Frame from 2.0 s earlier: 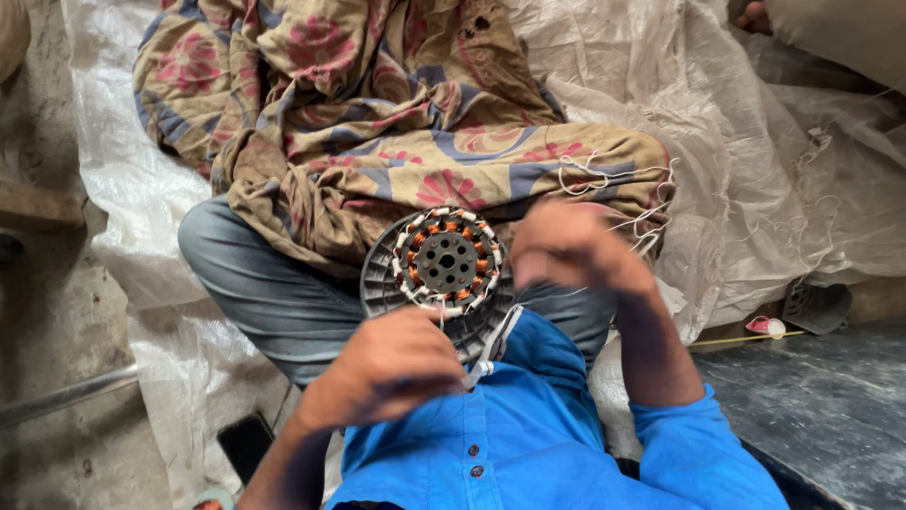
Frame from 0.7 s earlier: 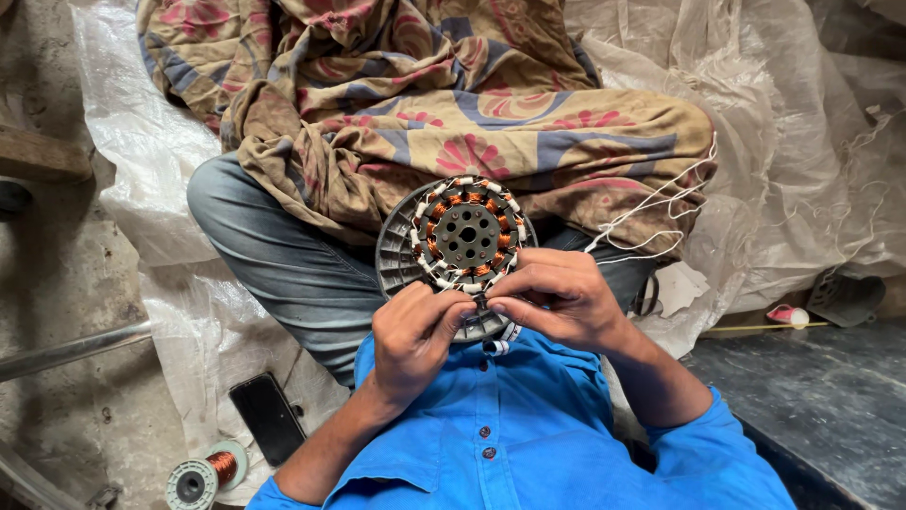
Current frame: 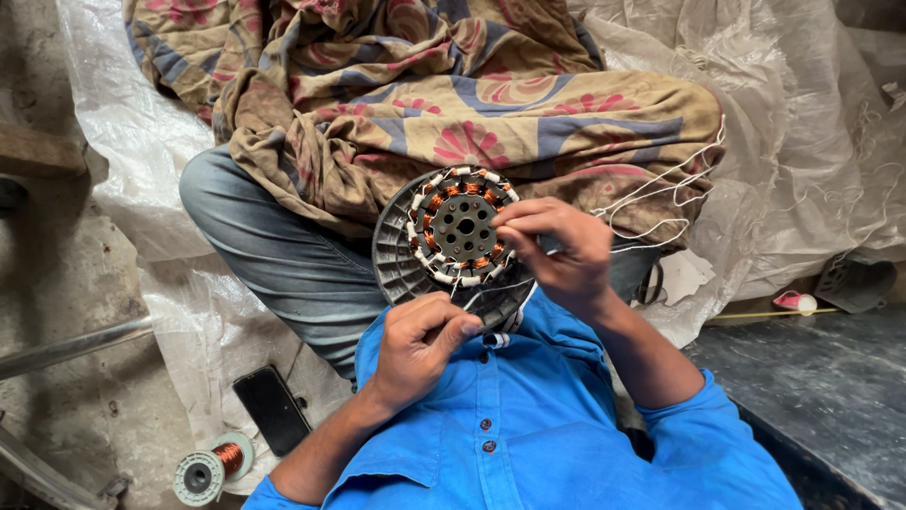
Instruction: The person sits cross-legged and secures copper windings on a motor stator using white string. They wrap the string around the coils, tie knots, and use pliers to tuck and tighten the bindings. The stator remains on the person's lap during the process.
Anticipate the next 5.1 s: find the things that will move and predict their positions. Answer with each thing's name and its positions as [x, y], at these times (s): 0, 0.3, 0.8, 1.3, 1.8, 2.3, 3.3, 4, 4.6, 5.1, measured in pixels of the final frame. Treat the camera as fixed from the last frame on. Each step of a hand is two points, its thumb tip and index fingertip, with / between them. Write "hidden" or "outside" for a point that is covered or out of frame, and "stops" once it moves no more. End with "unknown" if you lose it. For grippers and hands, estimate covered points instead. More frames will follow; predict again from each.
white binding string: [609, 227] [608, 227] [616, 227] [619, 226] [549, 286] [567, 352] [533, 344] [539, 324] [524, 310] [496, 351]
left hand: [477, 324]/[471, 324] [469, 332]/[459, 331] [468, 292]/[462, 264] [474, 285]/[464, 266] [488, 317]/[479, 308] [512, 357]/[507, 347] [497, 396]/[500, 389] [507, 339]/[510, 340] [432, 349]/[446, 352] [459, 404]/[466, 388]
right hand: [505, 231]/[515, 226] [491, 230]/[503, 224] [478, 225]/[485, 211] [481, 230]/[488, 212] [490, 411]/[466, 399] outside/[444, 503] [494, 290]/[485, 267] [475, 476]/[427, 438] [688, 377]/[664, 341] [499, 306]/[467, 291]

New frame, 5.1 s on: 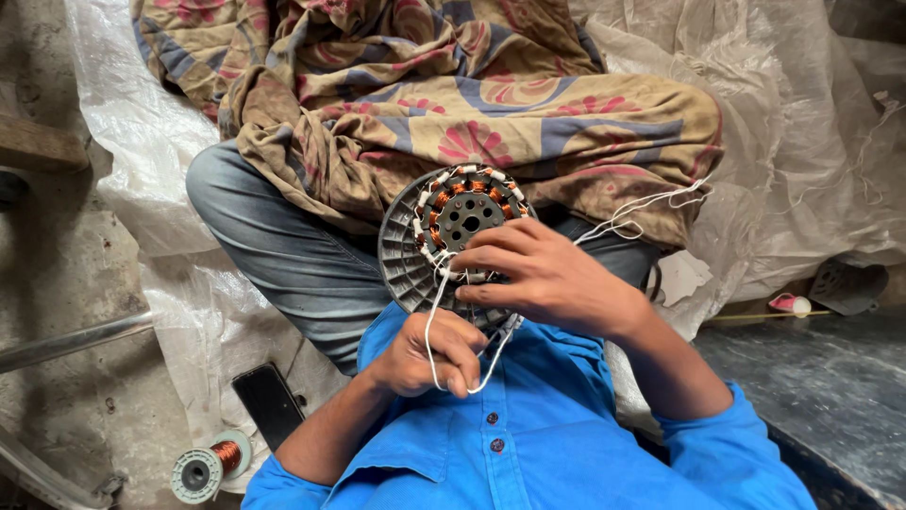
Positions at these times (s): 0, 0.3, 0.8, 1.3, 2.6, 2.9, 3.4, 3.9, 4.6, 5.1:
white binding string: [498, 347] [499, 332] [516, 335] [553, 299] [565, 280] [570, 267] [539, 263] [536, 265] [549, 264] [585, 298]
left hand: [462, 400]/[469, 384] [449, 386]/[460, 373] [426, 389]/[455, 377] [466, 415]/[513, 359] [429, 506]/[465, 504] [372, 502]/[407, 502] [519, 333]/[516, 259] [538, 310]/[534, 274] [570, 299]/[558, 248] [464, 467]/[513, 377]
right hand: [500, 302]/[469, 287] [524, 291]/[512, 280] [520, 285]/[497, 279] [623, 214]/[623, 203] [704, 75]/[697, 67] [816, 41]/[809, 34] [582, 166]/[581, 143] [561, 189]/[563, 165] [622, 212]/[626, 190] outside/[881, 45]

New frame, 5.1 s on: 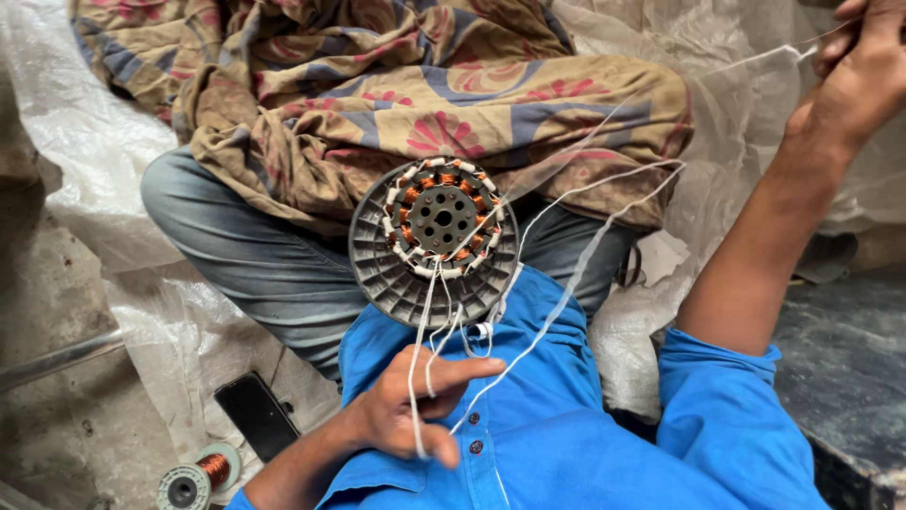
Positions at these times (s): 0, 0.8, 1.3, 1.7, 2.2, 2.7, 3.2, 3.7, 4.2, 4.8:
white binding string: [566, 290] [526, 340] [534, 320] [531, 236] [501, 247] [504, 253] [497, 244] [495, 253] [515, 239] [539, 231]
left hand: [449, 472]/[496, 377] [440, 499]/[509, 457] [443, 467]/[508, 439] [442, 477]/[506, 425] [453, 489]/[518, 445] [462, 494]/[514, 452] [458, 501]/[516, 454] [467, 506]/[518, 462] [483, 474]/[517, 440] [501, 385]/[513, 375]
right hand: outside/[851, 12] [500, 250]/[493, 225] [578, 170]/[596, 165] unknown

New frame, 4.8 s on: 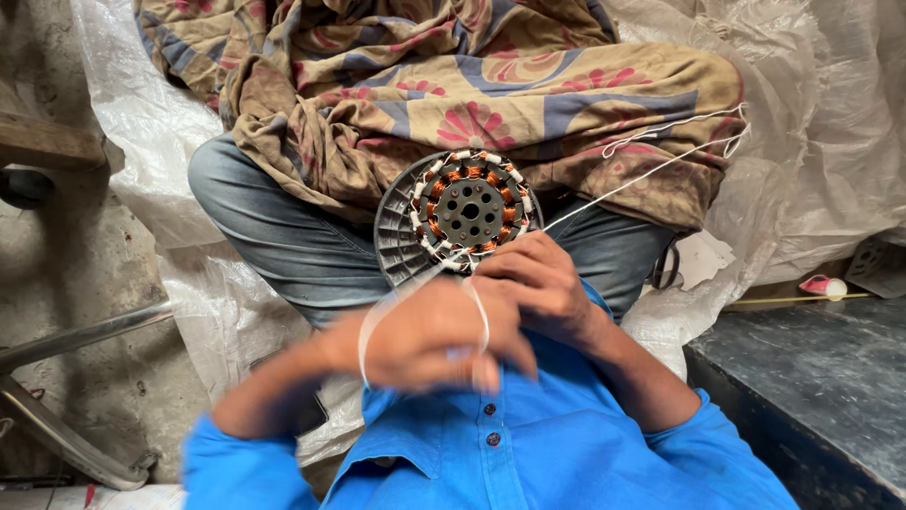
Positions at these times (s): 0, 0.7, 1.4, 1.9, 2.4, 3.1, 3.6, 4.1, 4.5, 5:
white binding string: [549, 227] [510, 255] [501, 255] [483, 259] [518, 241] [477, 241] [491, 240] [566, 232] [513, 247] [542, 218]
left hand: [490, 381]/[509, 372] [459, 139]/[500, 186] [348, 120]/[380, 155] unknown
right hand: [490, 303]/[482, 280] [525, 295]/[524, 287] [501, 311]/[503, 295] [485, 326]/[485, 312] [515, 286]/[520, 278] [454, 190]/[452, 176] [519, 231]/[532, 162] [887, 140]/[880, 135] [528, 261]/[545, 248] [625, 203]/[679, 159]

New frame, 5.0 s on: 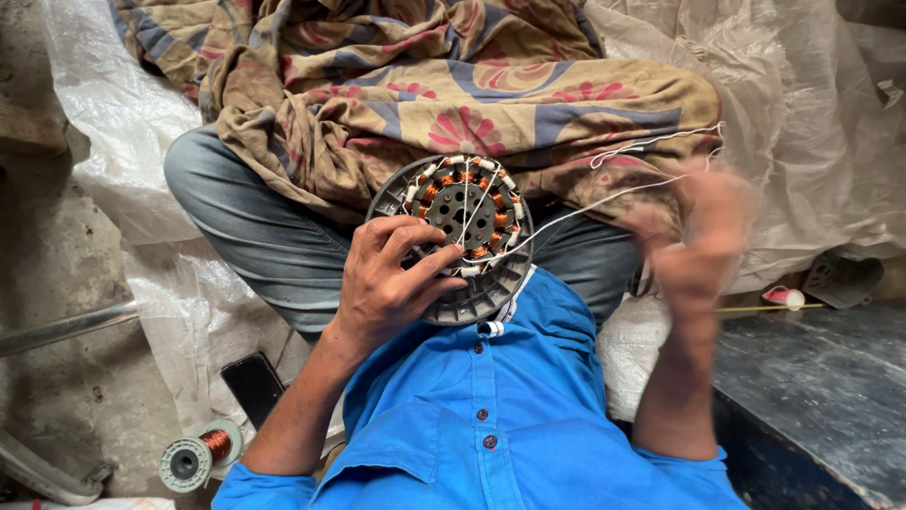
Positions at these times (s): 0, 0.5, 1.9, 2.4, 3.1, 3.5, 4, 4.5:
white binding string: [545, 227] [508, 284] [481, 228] [476, 223] [468, 230] [505, 260] [577, 386] [582, 395]
left hand: [462, 282]/[458, 248] [479, 208]/[455, 199] [457, 178]/[447, 157] [452, 176]/[447, 160] [477, 186]/[479, 162] [457, 142]/[453, 135] [497, 346]/[527, 321] [549, 502]/[578, 502]
right hand: [623, 214]/[675, 174] [515, 295]/[522, 281] [489, 173]/[486, 168] [488, 162]/[494, 159] [487, 181]/[487, 176] [518, 278]/[541, 216] [672, 468]/[640, 449] [477, 322]/[475, 306]

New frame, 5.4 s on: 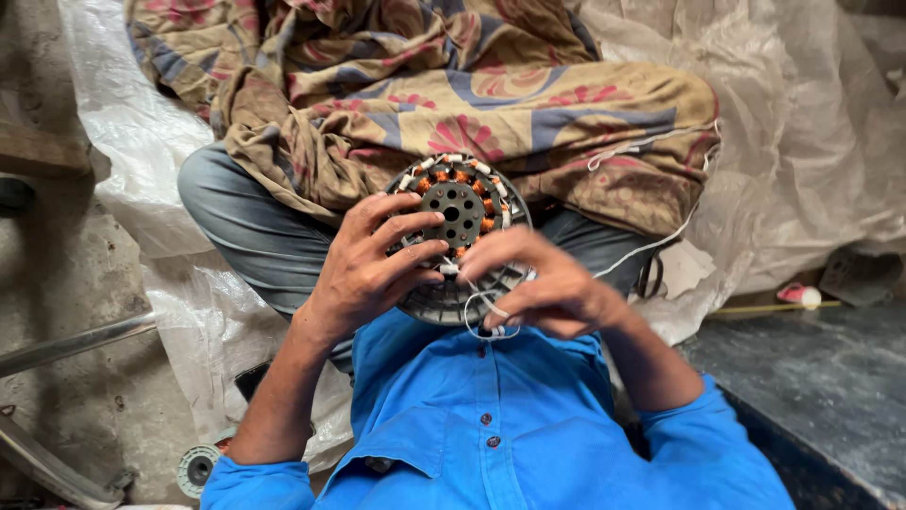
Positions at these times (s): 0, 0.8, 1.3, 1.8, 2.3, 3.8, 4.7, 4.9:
white binding string: [488, 305] [578, 288] [481, 279] [485, 280] [442, 219] [533, 303] stops
left hand: [437, 279]/[441, 245] [422, 271]/[426, 243] [420, 272]/[423, 247] [417, 228]/[405, 200] [717, 364]/[813, 380] [450, 263]/[447, 247] [439, 262]/[437, 251] [439, 256]/[433, 249]
right hand: [504, 328]/[494, 323] [472, 359]/[459, 334] [413, 168]/[413, 177] [495, 221]/[485, 207] [405, 200]/[412, 192] [541, 199]/[548, 196] [548, 193]/[554, 187] [559, 203]/[563, 198]

